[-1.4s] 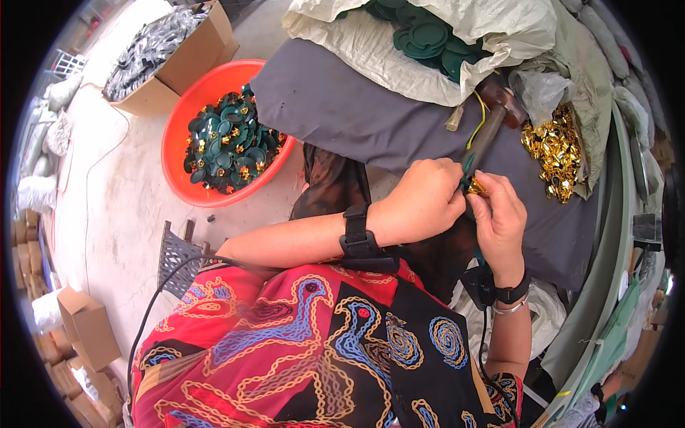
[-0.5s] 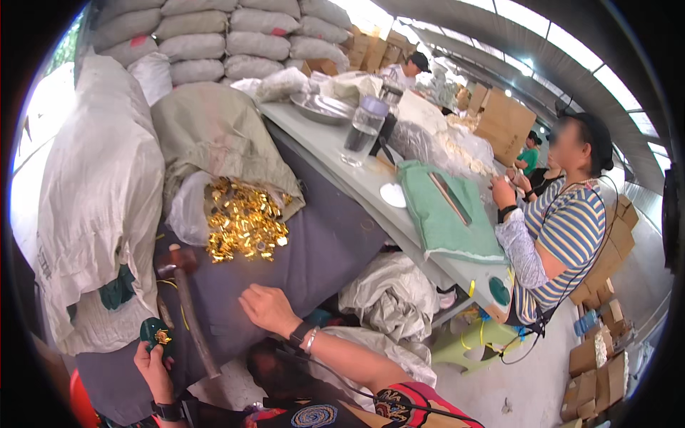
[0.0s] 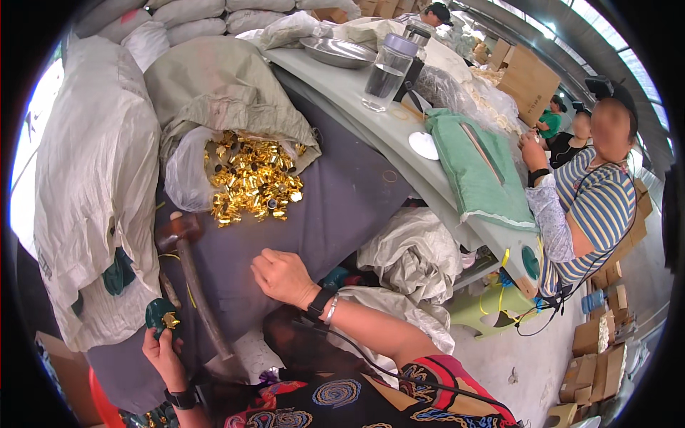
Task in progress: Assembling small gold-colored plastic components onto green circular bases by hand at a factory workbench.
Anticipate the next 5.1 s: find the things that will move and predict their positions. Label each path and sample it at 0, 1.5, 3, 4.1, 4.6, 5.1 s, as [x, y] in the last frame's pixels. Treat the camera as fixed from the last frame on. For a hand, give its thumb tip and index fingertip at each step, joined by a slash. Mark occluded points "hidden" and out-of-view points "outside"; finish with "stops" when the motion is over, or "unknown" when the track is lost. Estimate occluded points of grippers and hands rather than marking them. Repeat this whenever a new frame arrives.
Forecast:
left hand: [164, 328]/[162, 325] [164, 330]/[165, 329] [178, 331]/[179, 328] [106, 392]/[101, 393] [120, 276]/[118, 273] [134, 312]/[139, 320]
right hand: [256, 268]/[265, 270] [253, 270]/[263, 272] [229, 298]/[217, 280] [242, 220]/[234, 201] [249, 220]/[251, 214] [259, 230]/[247, 221]

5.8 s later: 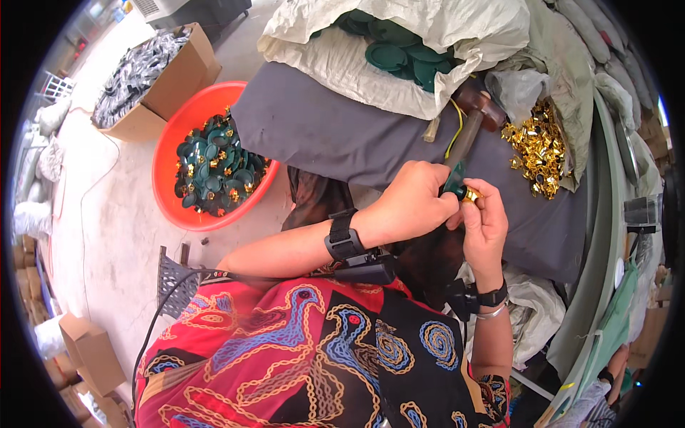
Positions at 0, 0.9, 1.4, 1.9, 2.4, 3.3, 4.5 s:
green round base: [455, 182] [311, 105] hidden hidden hidden hidden hidden
gold plastic piece: [472, 195] [328, 106] hidden hidden hidden hidden hidden
gold plastic piece: hidden hidden hidden [494, 197] [459, 182] [450, 185] hidden
left hand: [451, 197]/[453, 202] [310, 117]/[316, 113] [320, 83]/[322, 57] [379, 69]/[373, 68] [432, 180]/[438, 183] [429, 191]/[430, 192] [245, 88]/[240, 74]
right hand: [468, 202]/[469, 183] [483, 156]/[492, 146] [517, 165]/[517, 163] [496, 202]/[499, 197] [458, 191]/[456, 169] [445, 197]/[449, 177] [529, 192]/[538, 180]

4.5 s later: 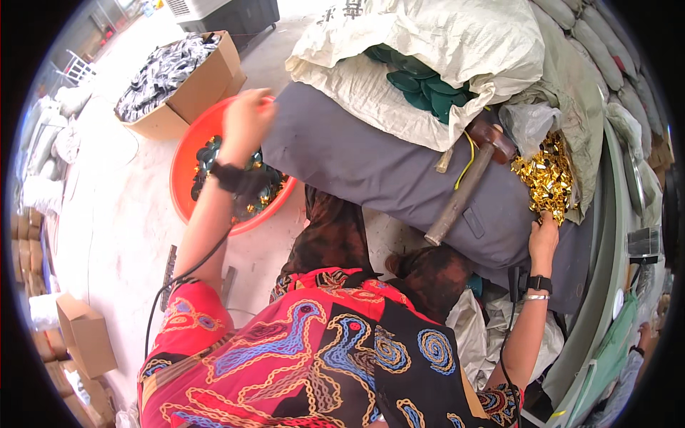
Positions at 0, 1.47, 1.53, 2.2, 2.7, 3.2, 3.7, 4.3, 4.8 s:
left hand: [272, 105]/[268, 91] [444, 222]/[443, 220] [443, 223]/[441, 219] [425, 230]/[442, 206] [236, 113]/[230, 108] [379, 76]/[377, 61] [382, 22]/[382, 10] [410, 68]/[408, 59] [392, 107]/[385, 95]
right hand: [534, 224]/[544, 213] [461, 227]/[466, 210] [461, 226]/[465, 212] [453, 207]/[441, 212] [531, 217]/[541, 200] [515, 214]/[515, 216] [504, 222]/[512, 224] [509, 214]/[513, 216] [512, 217]/[520, 210]

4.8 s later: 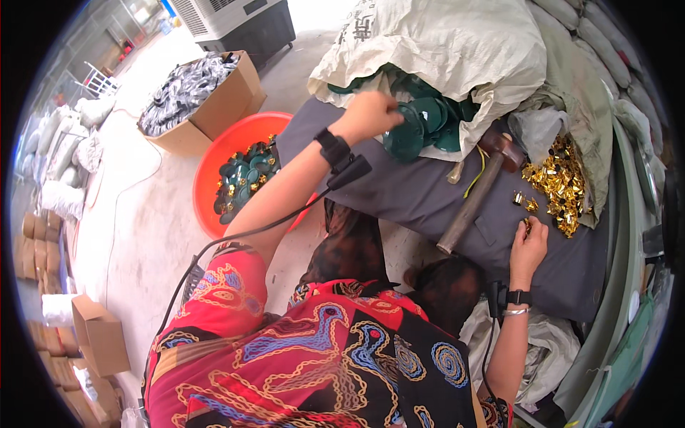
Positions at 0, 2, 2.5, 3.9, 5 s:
green round base: [405, 134] [361, 151] hidden hidden hidden
gold plastic piece: [528, 224] [375, 154] hidden hidden hidden
gold plastic piece: [518, 198] [518, 198] [520, 205] [473, 230] hidden
left hand: [401, 122]/[395, 111] [362, 171]/[367, 162] [339, 137]/[341, 119] [455, 236]/[459, 231] [263, 137]/[247, 120]
right hand: [524, 225]/[532, 217] [500, 213]/[502, 201] [519, 207]/[523, 204] [468, 238]/[470, 218] [535, 213]/[538, 191]

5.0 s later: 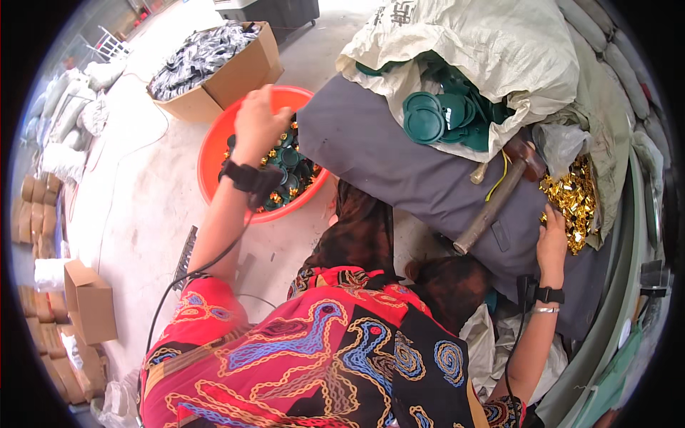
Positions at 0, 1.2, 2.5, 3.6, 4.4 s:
green round base: [424, 123] [465, 220] [457, 198] hidden hidden
gold plastic piece: [545, 217] [485, 226] [466, 211] hidden hidden
gold plastic piece: hidden hidden hidden [537, 231] [510, 234]
left hand: [284, 108]/[269, 89] [463, 224]/[466, 229] [438, 211]/[456, 192] [412, 107]/[407, 105] [457, 208]/[461, 202]
right hand: [546, 225]/[552, 204] [483, 230]/[482, 216] [482, 208]/[468, 210] [539, 229]/[539, 219] [507, 240]/[506, 225]

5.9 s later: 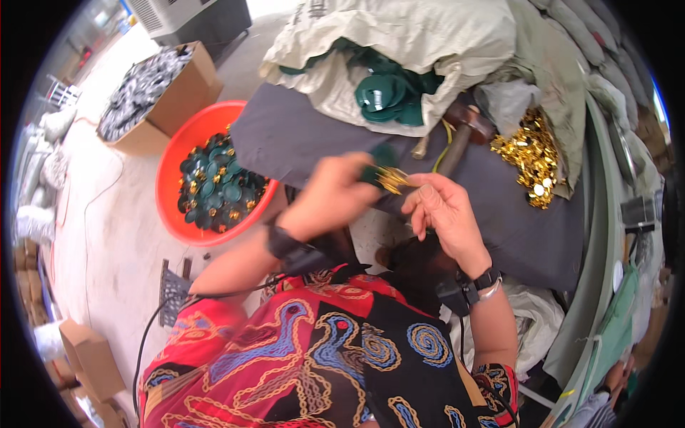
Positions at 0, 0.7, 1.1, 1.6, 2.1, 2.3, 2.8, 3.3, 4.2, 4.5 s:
white woven sack: [396, 43] [396, 43] [396, 43] [396, 43] [396, 43] [396, 43] [396, 43] [396, 43] [433, 2] [424, 4]
green round base: hidden hidden hidden [415, 159] [438, 198] [444, 201] [392, 161] [214, 117] hidden hidden
gold plastic piece: hidden hidden [502, 195] [451, 196] [446, 210] [434, 196] [406, 167] [222, 113] hidden hidden
left hand: [372, 194]/[375, 175] [299, 110]/[300, 96] [371, 93]/[363, 80] [410, 169]/[414, 168] [426, 213]/[418, 208] [423, 228]/[425, 217] [391, 173]/[400, 164] [215, 121]/[213, 114] [314, 6]/[323, 6] [282, 18]/[287, 23]
right hand: [425, 187]/[413, 188] [535, 203]/[535, 191] [496, 205]/[501, 195] [450, 206]/[451, 188] [441, 218]/[447, 203] [444, 215]/[442, 215] [449, 197]/[442, 196] [514, 206]/[513, 203] [506, 201]/[505, 201] [506, 200]/[505, 201]

